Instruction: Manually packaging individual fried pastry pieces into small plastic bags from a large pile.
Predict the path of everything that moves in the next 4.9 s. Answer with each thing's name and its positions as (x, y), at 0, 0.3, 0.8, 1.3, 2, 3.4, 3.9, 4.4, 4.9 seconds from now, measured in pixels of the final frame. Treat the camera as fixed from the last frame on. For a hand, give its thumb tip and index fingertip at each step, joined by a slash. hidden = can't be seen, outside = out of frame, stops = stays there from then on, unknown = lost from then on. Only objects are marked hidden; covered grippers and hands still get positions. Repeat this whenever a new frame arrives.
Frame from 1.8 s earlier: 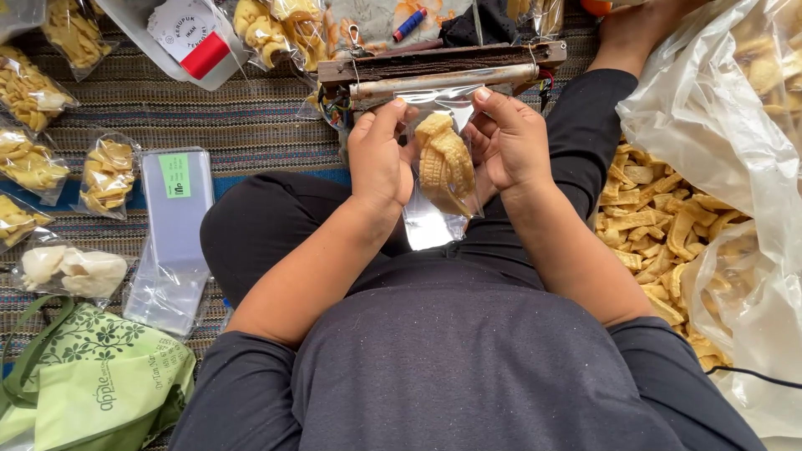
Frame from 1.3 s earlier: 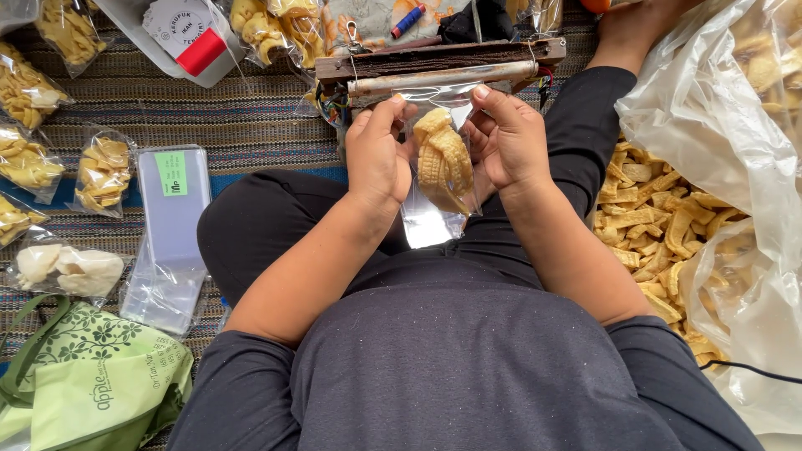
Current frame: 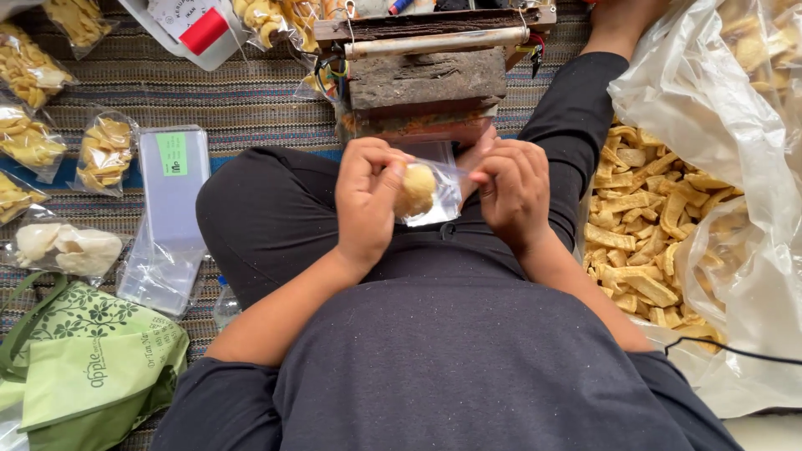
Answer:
small clear bag of fried pastries: (420, 185) (420, 164) (480, 210) hidden hidden hidden hidden hidden hidden
stack of empty clear plastic bags: (434, 200) (434, 200) (434, 200) (426, 186) (425, 185) (419, 186) (458, 198) (435, 177) (435, 174)
left hand: (401, 159)/(403, 166) (357, 156)/(368, 125) (402, 247)/(399, 195) (406, 199)/(398, 191) (422, 233)/(422, 175) (388, 201)/(376, 189) (398, 208)/(369, 169) (379, 196)/(379, 172) (413, 207)/(432, 188)
right hand: (470, 176)/(479, 170) (436, 214)/(436, 173) (523, 229)/(497, 197) (461, 203)/(469, 185) (429, 229)/(443, 168) (453, 211)/(465, 173) (487, 203)/(497, 191) (455, 180)/(465, 175) (451, 178)/(495, 141)

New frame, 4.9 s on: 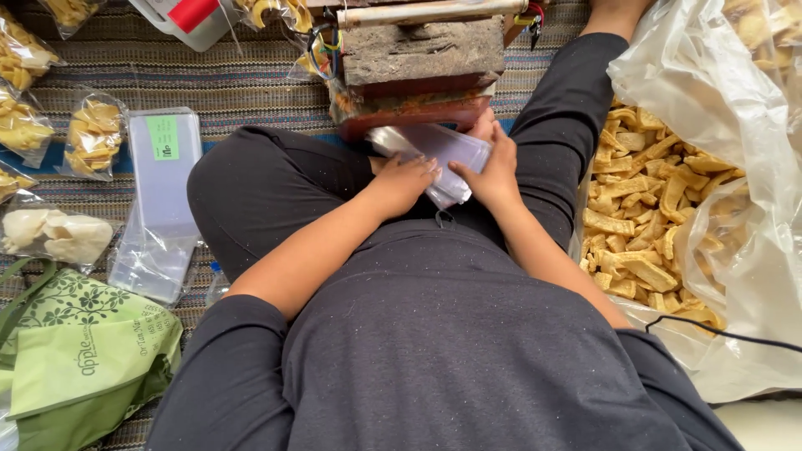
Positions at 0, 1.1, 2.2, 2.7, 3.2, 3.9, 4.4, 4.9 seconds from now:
stack of empty clear plastic bags: (436, 158) (456, 152) stops
small clear plastic bag: hidden (426, 194) (415, 167) (446, 185) (446, 182) (461, 194) (488, 211) (464, 211)
handful of fried pastry strips: hidden hidden hidden hidden hidden (664, 175) (652, 248) (490, 211)
left hand: (414, 193)/(433, 173) (428, 173)/(436, 176) (403, 150)/(354, 104) (462, 233)/(449, 159) (436, 177)/(444, 165) (456, 199)/(457, 184) (457, 213)/(471, 192) (444, 222)/(458, 184)
right hand: (452, 162)/(497, 124) (469, 176)/(467, 160) (449, 215)/(447, 211) (478, 196)/(484, 187) (606, 219)/(644, 165) (654, 184)/(674, 161) (669, 291)/(699, 224) (487, 237)/(505, 189)

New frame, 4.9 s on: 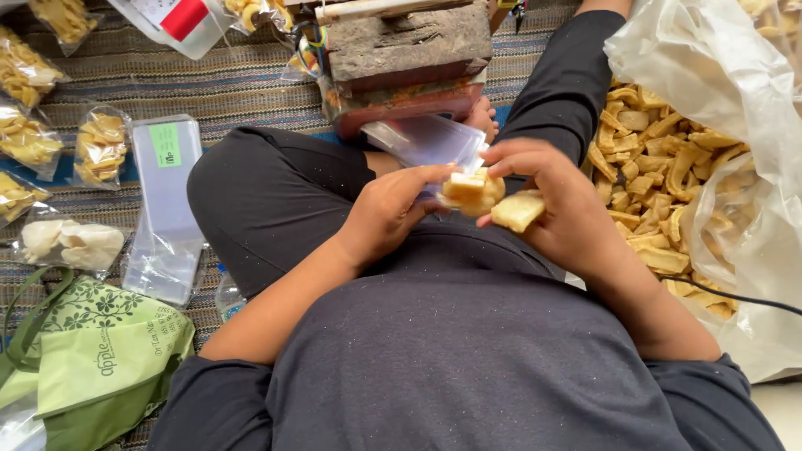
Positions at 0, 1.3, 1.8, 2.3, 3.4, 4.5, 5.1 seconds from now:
small clear plastic bag: (457, 198) (446, 204) (419, 195) (419, 174) (448, 163) (443, 192) (450, 174)
handful of fried pastry strips: (482, 195) (465, 196) (429, 167) (443, 147) (462, 153) (454, 179) (446, 171)
left hand: (438, 210)/(450, 170) (453, 240)/(451, 171) (423, 203)/(433, 161) (420, 134)/(429, 123) (460, 202)/(449, 118) (438, 199)/(446, 151) (440, 201)/(453, 141)
right hand: (480, 222)/(496, 173) (467, 209)/(468, 180) (436, 172)/(444, 92) (445, 170)/(463, 64) (464, 179)/(489, 127) (497, 136)/(507, 116) (490, 227)/(491, 158)

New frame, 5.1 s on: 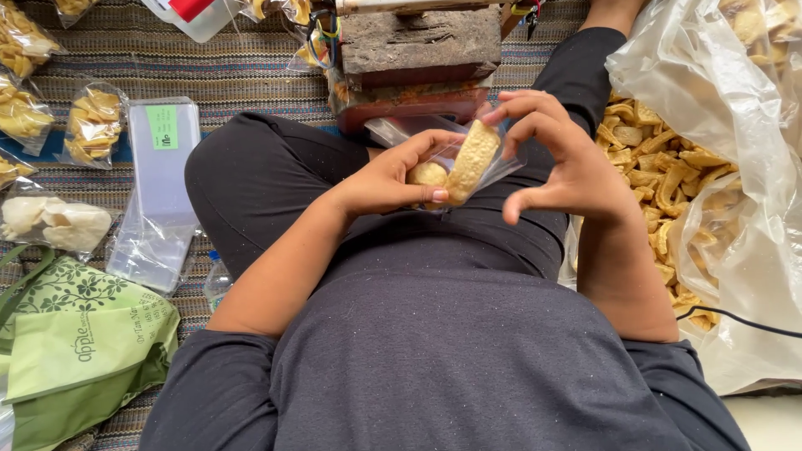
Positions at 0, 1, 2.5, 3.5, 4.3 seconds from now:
small clear plastic bag: (461, 173) (462, 150) (458, 164) (470, 164) (464, 147)
handful of fried pastry strips: (459, 169) (462, 150) (454, 167) (463, 170) (459, 156)
left hand: (450, 200)/(465, 140) (438, 182)/(449, 130) (445, 210)/(464, 139) (462, 209)/(481, 136) (457, 186)/(469, 116)
right hand: (501, 227)/(505, 159) (487, 167)/(502, 151) (480, 173)/(498, 164) (601, 184)/(617, 157) (624, 129)/(632, 123)

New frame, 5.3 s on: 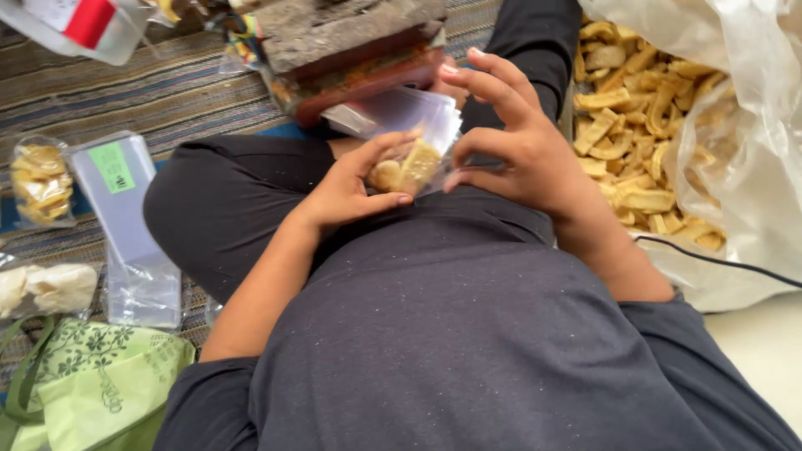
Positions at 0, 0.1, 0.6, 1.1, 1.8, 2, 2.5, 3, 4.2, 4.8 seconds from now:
small clear plastic bag: (410, 167) (413, 167) (415, 153) (413, 145) (418, 160) (408, 157) (390, 141) (384, 121) (374, 133) (361, 121)
handful of fried pastry strips: (407, 169) (411, 171) (412, 164) (409, 157) (414, 162) (404, 162) (391, 139) (387, 120) (372, 135) (361, 125)
single fried pastry strip: hidden hidden hidden hidden (513, 125) (427, 123) (382, 140) (377, 125) hidden hidden
left hand: (405, 203)/(410, 138) (406, 204)/(414, 143) (417, 200)/(419, 131) (410, 191)/(412, 126) (415, 197)/(418, 132) (407, 194)/(404, 128) (401, 184)/(388, 109) (409, 164)/(385, 90) (331, 127)/(322, 120) (328, 116)/(325, 92)
right hand: (440, 189)/(462, 165) (440, 207)/(446, 172) (591, 198)/(584, 192) (593, 189)/(610, 186) (521, 135)/(551, 111) (441, 124)/(451, 124) (421, 131)/(431, 114) (409, 111)/(416, 103) (441, 111)/(464, 109) (397, 113)/(399, 80)

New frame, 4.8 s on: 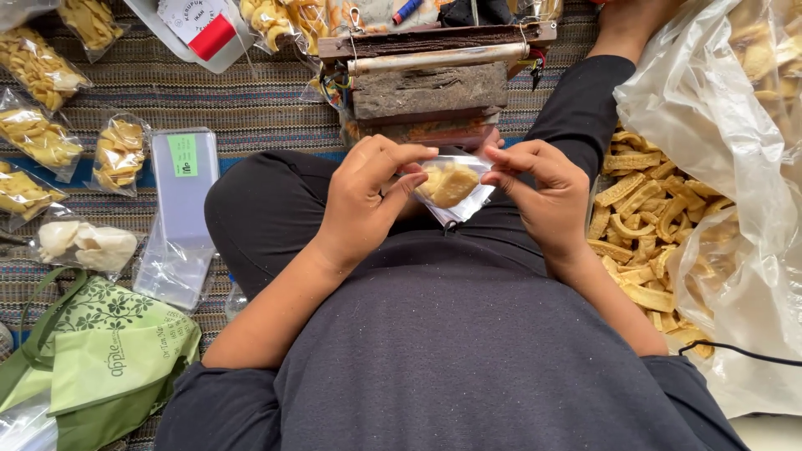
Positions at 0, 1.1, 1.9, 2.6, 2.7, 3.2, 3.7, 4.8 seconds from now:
stack of empty clear plastic bags: (456, 195) (456, 195) (456, 195) (456, 195) (456, 195) (456, 195) (456, 195) (442, 185)
small clear plastic bag: (449, 180) (432, 150) (435, 148) (433, 145) (434, 144) (418, 176) (403, 184) hidden
handful of fried pastry strips: (447, 184) (433, 154) (436, 152) (435, 148) (435, 148) (417, 176) (402, 185) hidden
left hand: (426, 173)/(432, 153) (391, 95)/(391, 100) (393, 89)/(386, 101) (394, 86)/(387, 98) (394, 87)/(386, 97) (422, 165)/(420, 166) (365, 151)/(367, 155) (417, 184)/(420, 188)
right hand: (477, 178)/(489, 151) (467, 91)/(466, 94) (471, 88)/(472, 98) (471, 82)/(472, 92) (470, 82)/(473, 92) (426, 179)/(444, 135) (448, 205)/(453, 182) (477, 188)/(480, 176)

